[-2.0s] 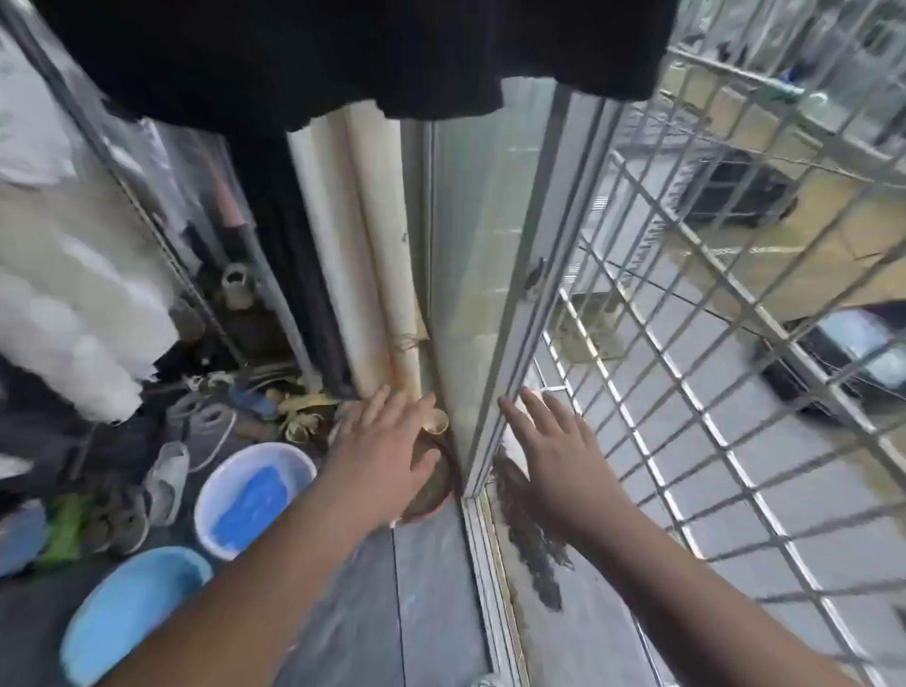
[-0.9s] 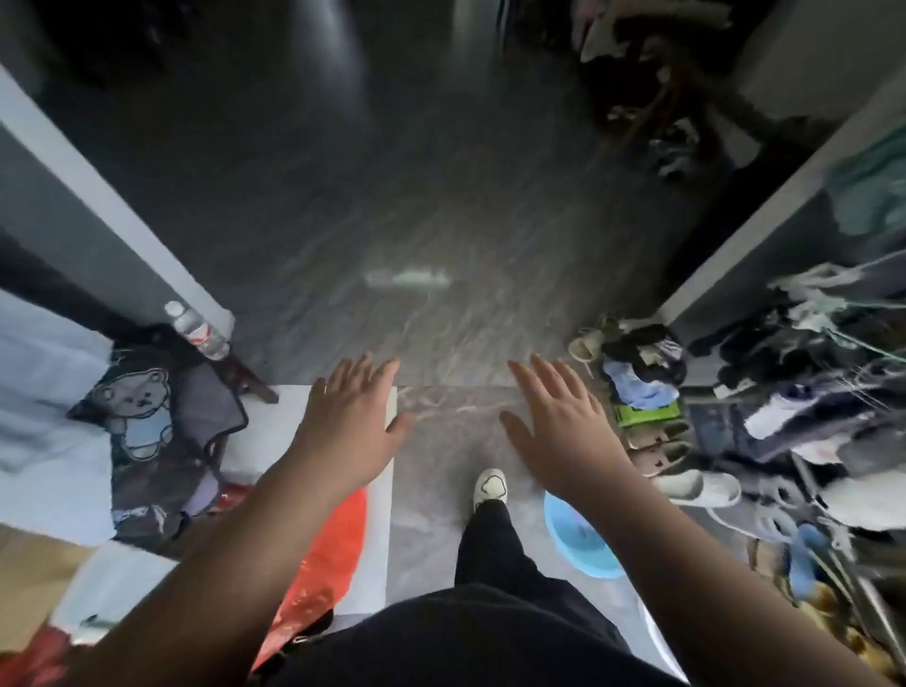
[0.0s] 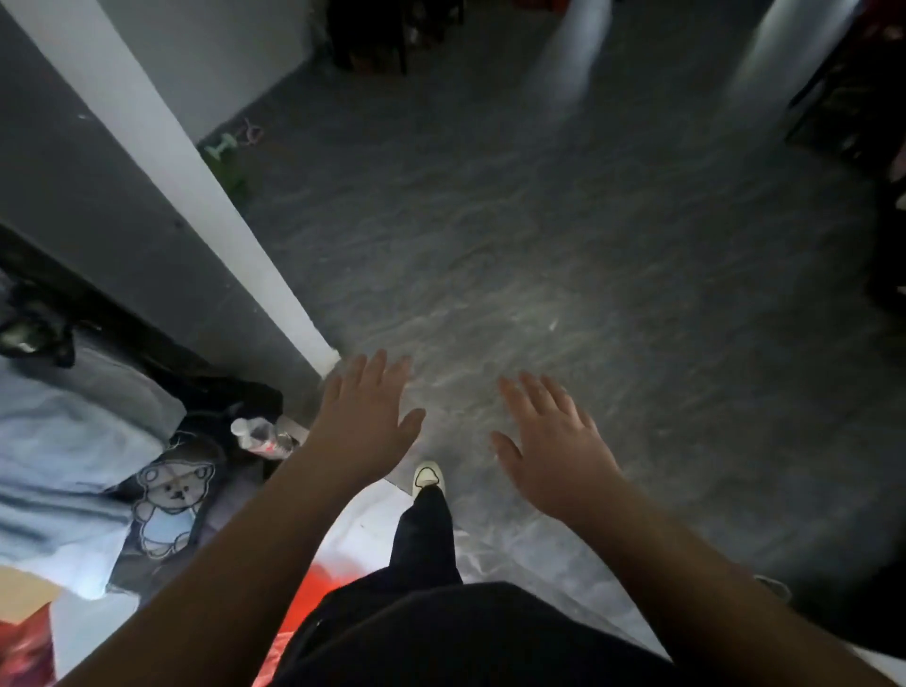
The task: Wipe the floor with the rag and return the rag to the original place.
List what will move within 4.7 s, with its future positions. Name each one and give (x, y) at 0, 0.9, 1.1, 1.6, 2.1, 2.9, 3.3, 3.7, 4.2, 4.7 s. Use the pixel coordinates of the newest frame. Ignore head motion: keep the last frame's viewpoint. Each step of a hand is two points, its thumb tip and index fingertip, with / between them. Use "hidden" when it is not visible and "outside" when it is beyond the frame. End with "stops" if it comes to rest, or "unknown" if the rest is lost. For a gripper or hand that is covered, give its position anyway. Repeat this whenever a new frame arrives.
left hand: (421, 405)/(407, 350) (444, 49)/(427, 32) (432, 11)/outside outside outside outside outside outside outside outside
right hand: (494, 426)/(509, 368) (491, 30)/(493, 9) outside outside outside outside outside outside outside outside

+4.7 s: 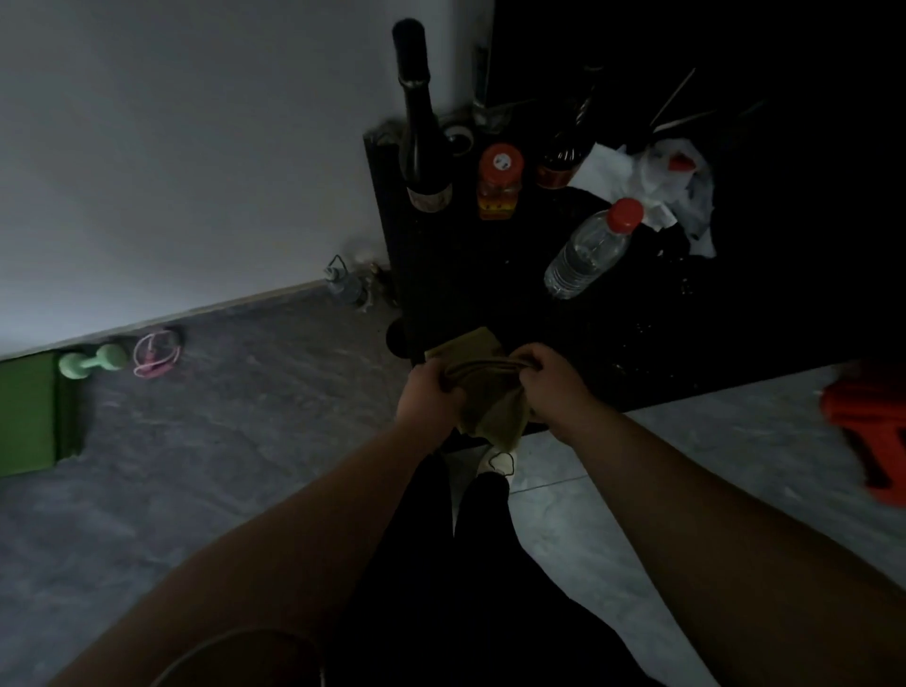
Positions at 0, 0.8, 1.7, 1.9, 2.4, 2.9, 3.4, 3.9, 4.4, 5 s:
olive-green rag with yellow trim: (486, 388) (55, 585) outside outside outside outside outside outside outside outside
left hand: (458, 392)/(458, 373) outside unknown
right hand: (524, 371)/(507, 361) (29, 523)/outside unknown

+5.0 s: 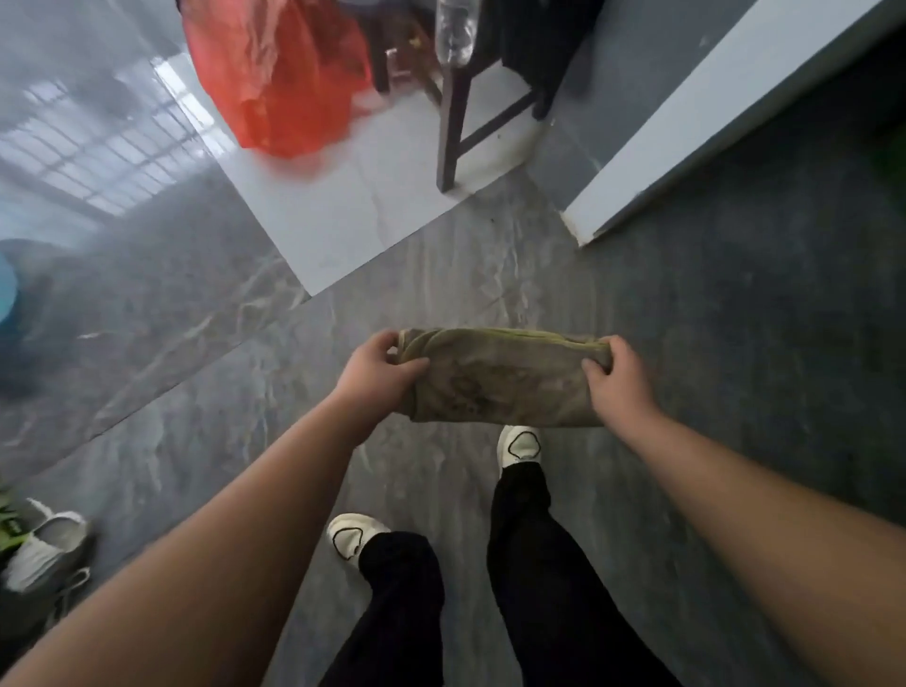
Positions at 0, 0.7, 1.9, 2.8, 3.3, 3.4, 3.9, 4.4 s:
olive-green rag with yellow trim: (504, 377) (507, 330) (506, 306) (512, 234) (500, 306) (498, 325) (484, 375) (449, 293)
left hand: (428, 361)/(419, 350) (463, 329)/(464, 308) (499, 315)/(501, 291) (507, 245)/(506, 220) (495, 317)/(492, 292) (494, 338)/(490, 312) (480, 390)/(474, 363) (449, 309)/(437, 283)
right hand: (586, 358)/(588, 353) (545, 327)/(548, 320) (512, 321)/(521, 297) (517, 242)/(525, 219) (507, 317)/(514, 291) (505, 342)/(512, 314) (489, 388)/(497, 358) (455, 304)/(456, 274)

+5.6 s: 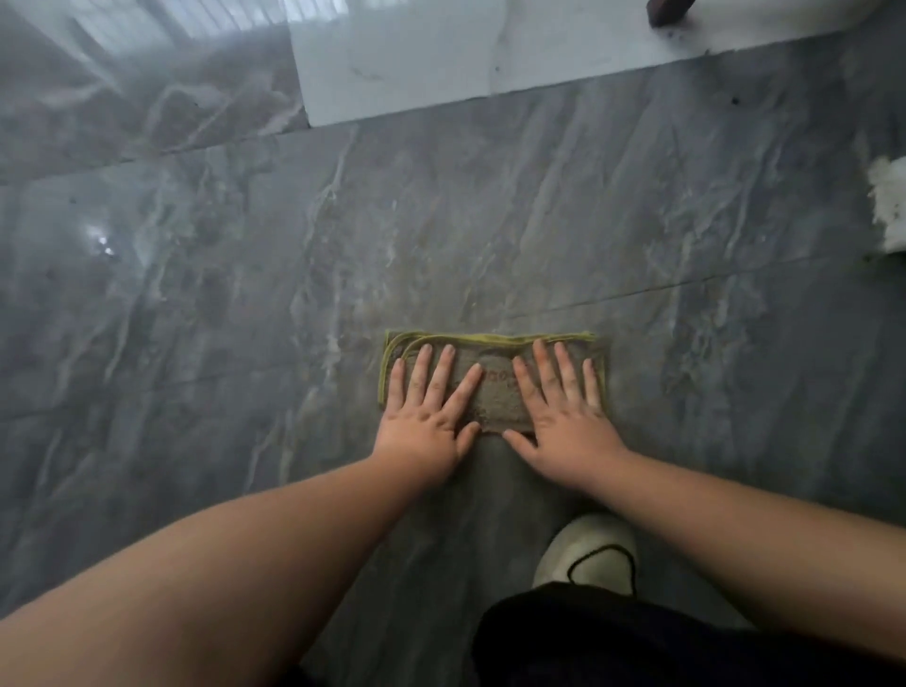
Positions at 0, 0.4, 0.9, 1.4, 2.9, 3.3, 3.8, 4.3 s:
olive-green rag with yellow trim: (494, 382) (447, 448) (378, 241) (341, 146) (179, 326) (153, 207) (146, 234) (100, 466)
left hand: (479, 415)/(472, 357) (429, 491)/(412, 431) (362, 282)/(341, 222) (324, 187)/(306, 126) (138, 352)/(125, 301) (114, 231)/(95, 176) (107, 260)/(96, 204) (65, 515)/(28, 467)
right hand: (505, 430)/(521, 357) (467, 487)/(466, 422) (390, 267)/(389, 206) (351, 170)/(353, 111) (177, 359)/(179, 301) (150, 239)/(152, 180) (143, 270)/(147, 220) (112, 518)/(93, 468)

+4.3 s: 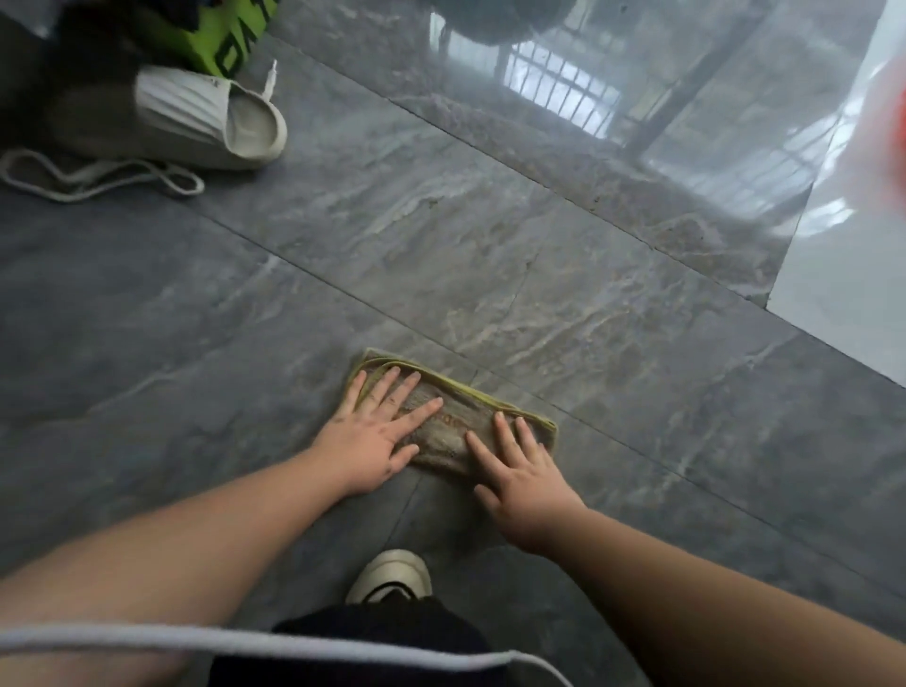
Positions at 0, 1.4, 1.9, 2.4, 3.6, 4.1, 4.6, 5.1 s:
olive-green rag with yellow trim: (449, 418) (426, 227) (575, 373) (708, 505) (715, 519) (716, 519) (735, 527) outside
left hand: (418, 441)/(439, 392) (416, 244)/(419, 184) (566, 395)/(573, 339) (718, 539)/(720, 485) (644, 457)/(649, 432) (674, 484)/(640, 462) (715, 501)/(669, 460) outside
right hand: (473, 481)/(470, 426) (424, 276)/(433, 228) (593, 438)/(596, 379) (753, 595)/(748, 519) (837, 569)/(853, 550) (796, 548)/(831, 559) (812, 555)/(825, 547) outside

